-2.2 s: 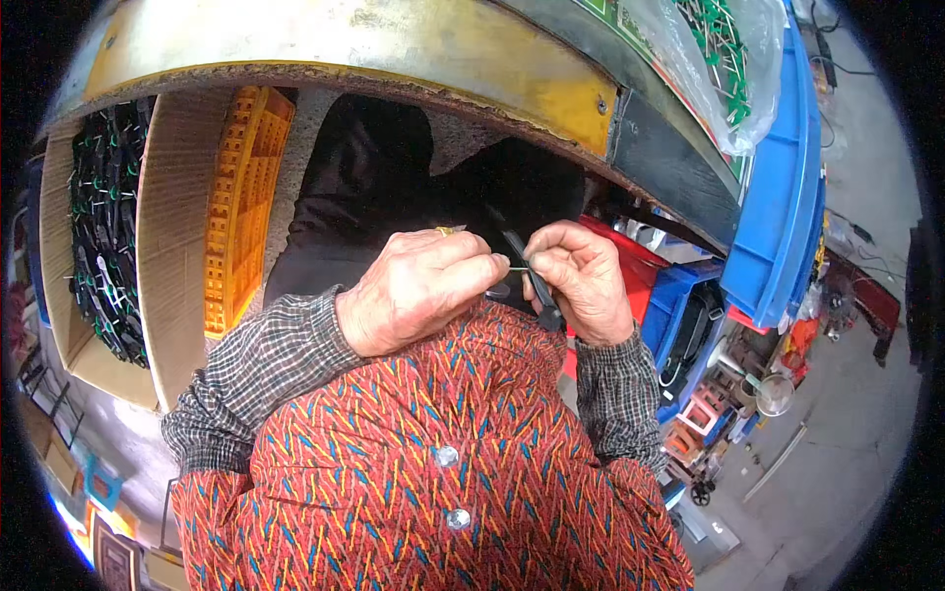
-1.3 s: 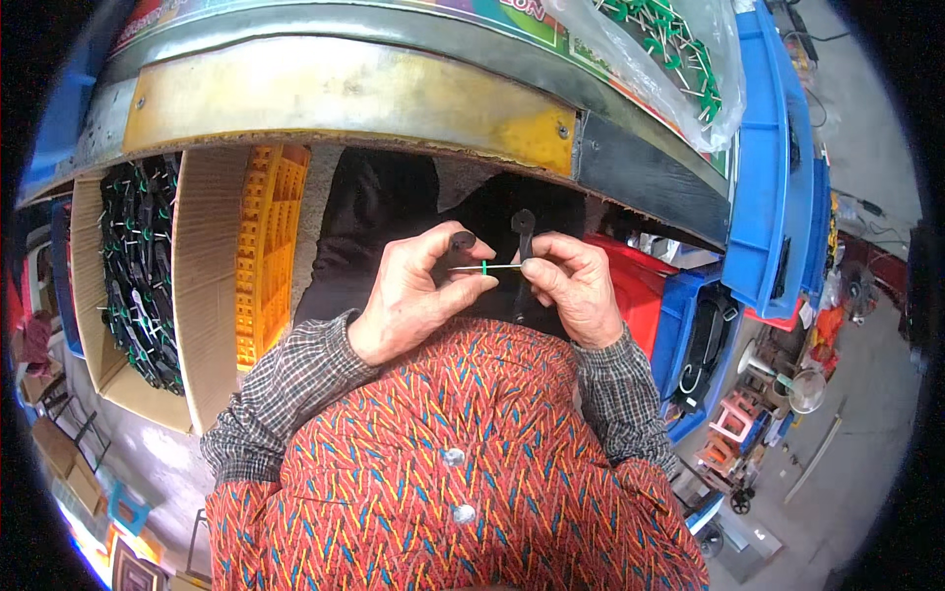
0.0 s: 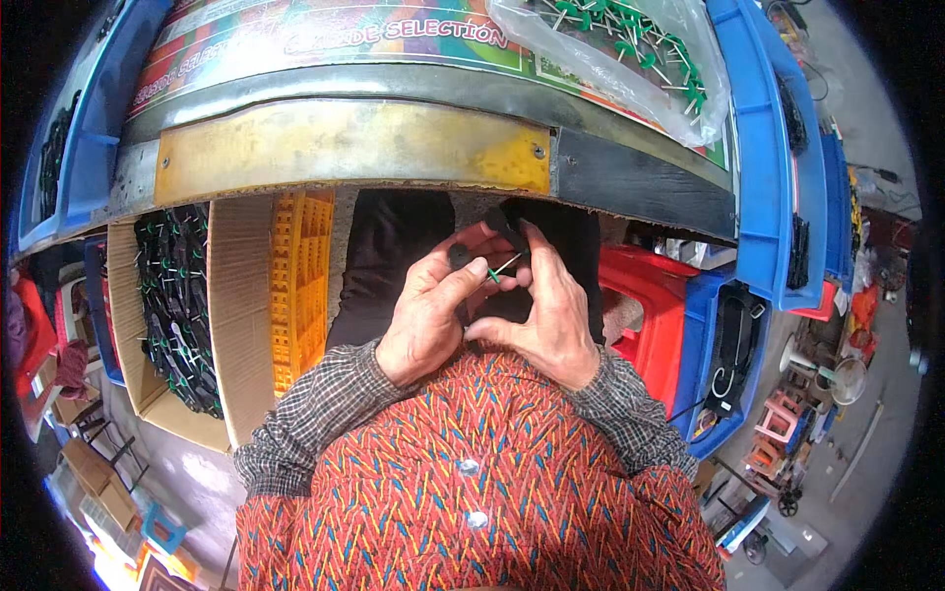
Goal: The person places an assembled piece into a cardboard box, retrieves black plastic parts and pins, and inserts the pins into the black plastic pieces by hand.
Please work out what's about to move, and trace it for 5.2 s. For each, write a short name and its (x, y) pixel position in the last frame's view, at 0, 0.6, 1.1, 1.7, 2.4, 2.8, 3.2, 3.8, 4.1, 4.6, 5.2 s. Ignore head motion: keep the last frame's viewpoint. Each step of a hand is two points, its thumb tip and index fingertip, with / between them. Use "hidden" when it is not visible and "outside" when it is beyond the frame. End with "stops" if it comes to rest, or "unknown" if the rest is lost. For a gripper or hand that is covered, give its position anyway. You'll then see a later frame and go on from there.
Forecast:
black plastic two-arm assembly with green-disc pin: (495, 270) (490, 265) (487, 261) (484, 256) (481, 257) (483, 255) (478, 264) (475, 261) (472, 268) (473, 282) (474, 272)
left hand: (481, 263)/(493, 228) (484, 271)/(490, 201) (484, 265)/(487, 199) (482, 266)/(477, 201) (479, 253)/(474, 210) (480, 254)/(475, 203) (466, 250)/(480, 213) (468, 244)/(472, 227) (473, 246)/(465, 236) (487, 252)/(464, 248) (449, 262)/(447, 235)
right hand: (472, 327)/(525, 222) (475, 324)/(534, 208) (479, 314)/(526, 217) (477, 319)/(511, 224) (470, 321)/(498, 230) (474, 316)/(500, 229) (478, 311)/(505, 226) (469, 321)/(489, 237) (469, 319)/(482, 252) (476, 310)/(482, 272) (477, 299)/(485, 277)

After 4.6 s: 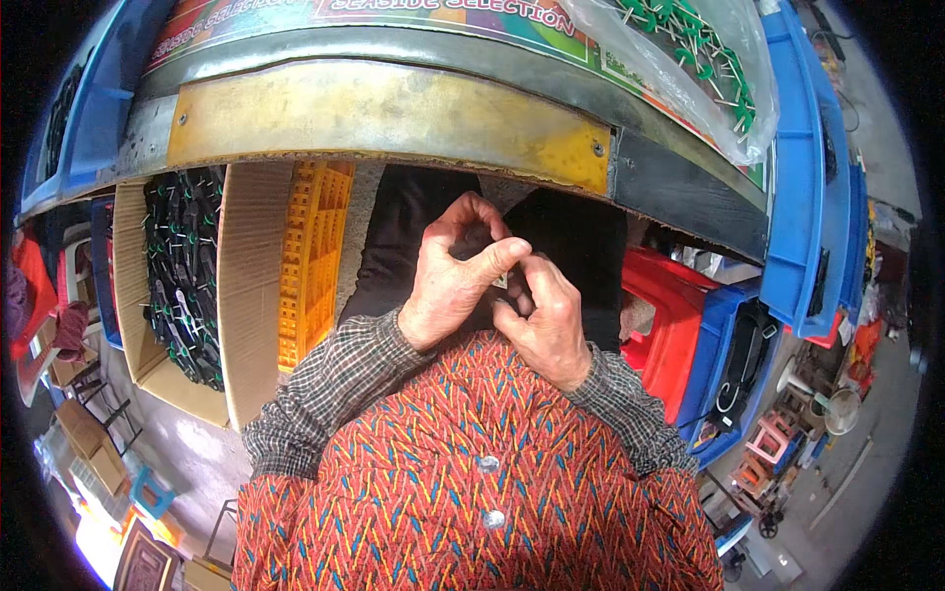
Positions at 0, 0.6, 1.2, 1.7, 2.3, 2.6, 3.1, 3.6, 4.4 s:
black plastic two-arm assembly with green-disc pin: (503, 273) (506, 264) (502, 270) (499, 278) (492, 278) (492, 278) (490, 280) stops
left hand: (524, 245)/(499, 238) (484, 252)/(482, 222) (485, 248)/(491, 225) (490, 256)/(499, 239) (485, 244)/(500, 238) stops
right hand: (502, 303)/(513, 264) (506, 292)/(515, 269) (522, 283)/(513, 278) (515, 294)/(507, 289) (508, 294)/(500, 291) (506, 288)/(501, 282) (487, 288)/(488, 273) (480, 288)/(485, 280) (480, 292)/(483, 282)

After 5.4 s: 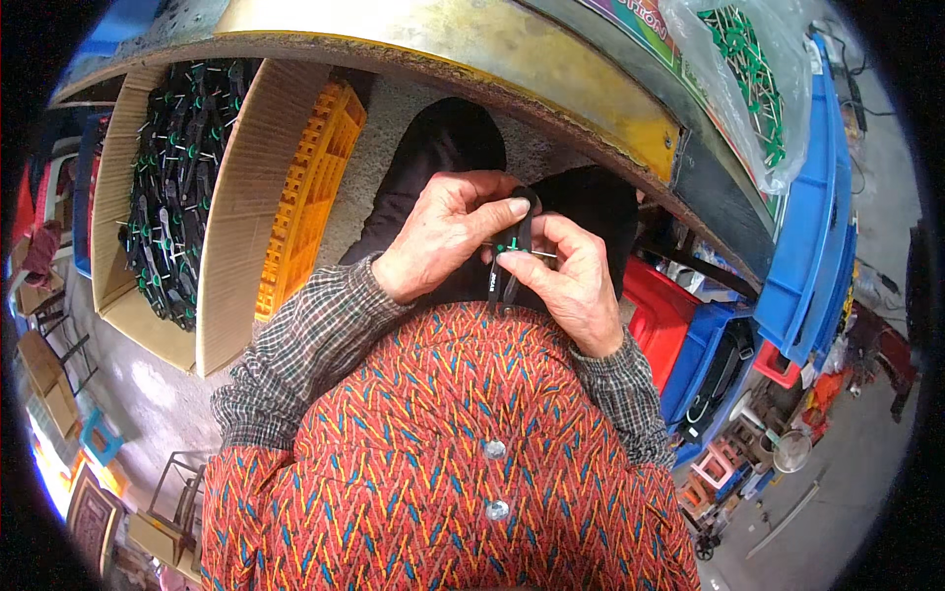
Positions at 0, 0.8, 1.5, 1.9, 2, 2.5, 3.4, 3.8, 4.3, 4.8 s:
black plastic two-arm assembly with green-disc pin: (512, 245) (510, 243) (508, 246) (506, 244) (506, 244) (506, 236) (493, 219) (342, 174) (176, 210) (182, 228)
left hand: (523, 208)/(529, 206) (521, 199)/(528, 203) (521, 207)/(528, 208) (520, 206)/(525, 206) (520, 207)/(524, 206) (519, 191)/(528, 192) (502, 169)/(516, 173) (329, 138)/(342, 127) (177, 203)/(173, 190) (177, 227)/(174, 209)
right hand: (507, 250)/(505, 242) (506, 265)/(507, 236) (503, 260)/(503, 242) (504, 253)/(501, 244) (503, 253)/(502, 241) (515, 248)/(517, 222) (535, 237)/(525, 224) (542, 239)/(532, 235) (525, 240)/(518, 234) (513, 241)/(508, 235)

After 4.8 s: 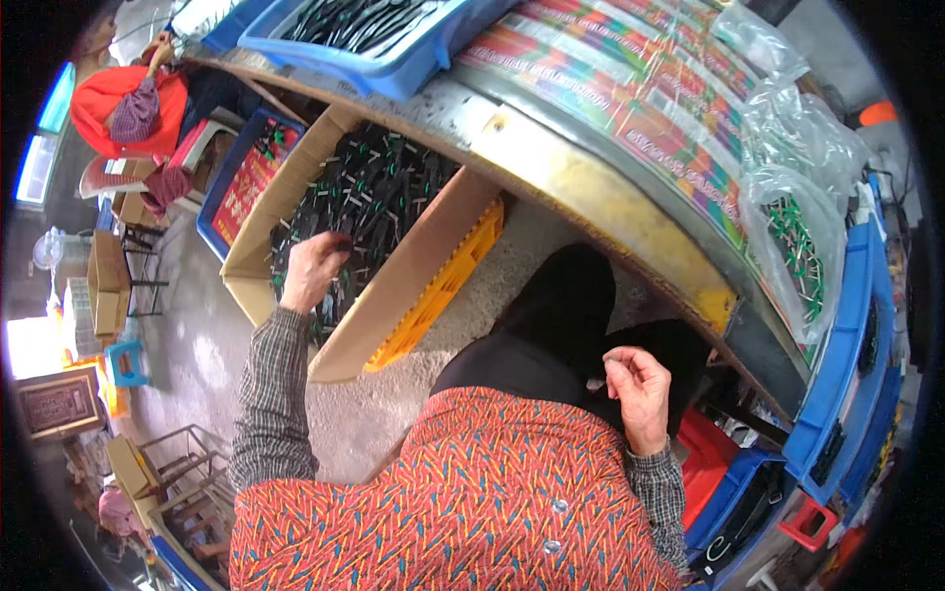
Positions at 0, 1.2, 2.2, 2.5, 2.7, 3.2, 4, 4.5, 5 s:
black plastic arm with round end: hidden outside outside outside outside outside (664, 286) (644, 331) (630, 333)
metal pin with green disc: hidden hidden hidden hidden hidden (801, 296) (729, 345) (672, 370) (657, 367)
left hand: (342, 254)/(344, 239) (391, 19)/(396, 12) (397, 15)/(388, 8) outside outside (461, 2)/outside (660, 307)/(659, 305) (644, 348)/(636, 349) (631, 349)/(621, 355)
right hand: (611, 364)/(608, 360) (608, 359)/(608, 357) (741, 354)/(751, 344) (804, 303)/(811, 295) (798, 284)/(811, 274) (793, 294)/(806, 289) (719, 352)/(746, 334) (662, 379)/(685, 364) (672, 373)/(667, 381)

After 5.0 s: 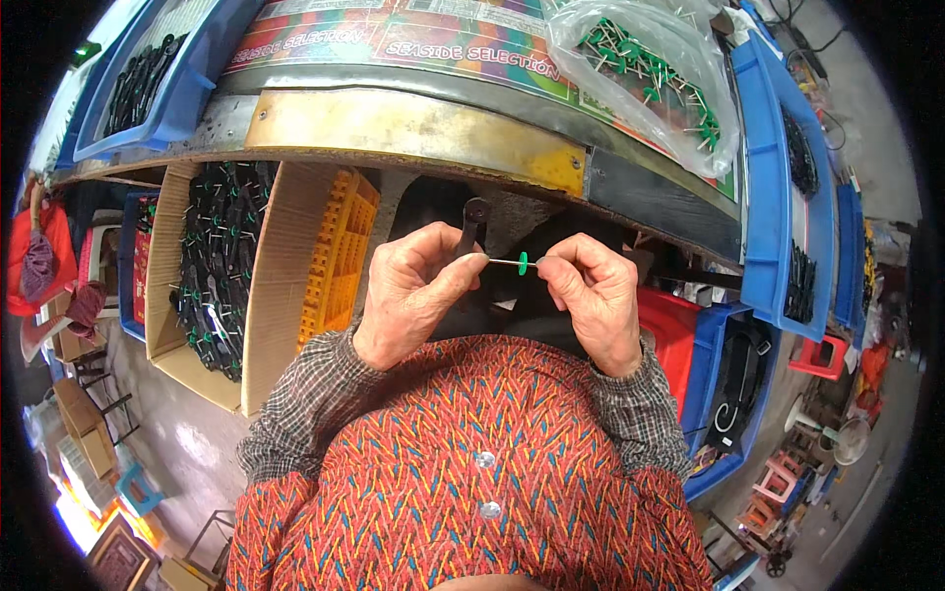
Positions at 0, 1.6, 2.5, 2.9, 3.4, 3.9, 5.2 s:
black plastic arm with round end: (470, 241) (452, 260) (424, 272) (396, 278) (385, 300) (389, 294) (385, 302)
metal pin with green disc: (523, 263) (498, 294) (485, 305) (474, 305) (441, 317) (437, 312) (431, 317)
left hand: (477, 257)/(471, 267) (454, 277)/(459, 263) (422, 284)/(422, 274) (393, 292)/(399, 281) (376, 307)/(394, 293) (381, 304)/(394, 288) (376, 309)/(393, 297)
right hand: (541, 263)/(544, 273) (499, 305)/(498, 279) (487, 319)/(488, 298) (475, 318)/(475, 296) (440, 335)/(445, 304) (437, 329)/(441, 301) (434, 330)/(437, 307)

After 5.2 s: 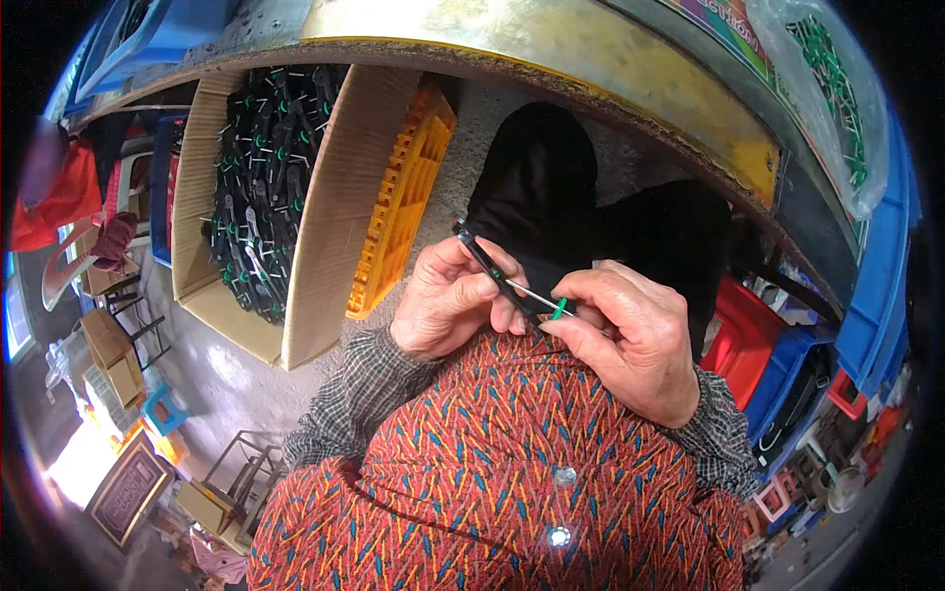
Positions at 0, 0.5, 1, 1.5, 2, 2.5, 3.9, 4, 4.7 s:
black plastic arm with round end: (496, 273) (501, 271) (504, 272) (520, 267) (534, 274) (529, 268) (544, 264) (547, 261) (533, 264)
metal pin with green disc: (560, 307) (556, 302) (557, 299) (564, 300) (568, 303) (572, 295) (575, 289) (576, 290) (568, 290)
left hand: (485, 284)/(506, 268) (494, 281)/(513, 268) (500, 286)/(510, 267) (510, 286)/(515, 273) (523, 296)/(523, 280) (523, 296)/(521, 287) (539, 287)/(537, 276) (537, 291)/(537, 280) (525, 290)/(516, 282)
right hand: (560, 324)/(571, 297) (555, 319)/(568, 295) (556, 320)/(564, 304) (570, 310)/(576, 292) (575, 301)/(579, 290) (558, 320)/(578, 286) (575, 291)/(577, 277) (573, 294)/(576, 277) (557, 305)/(574, 293)

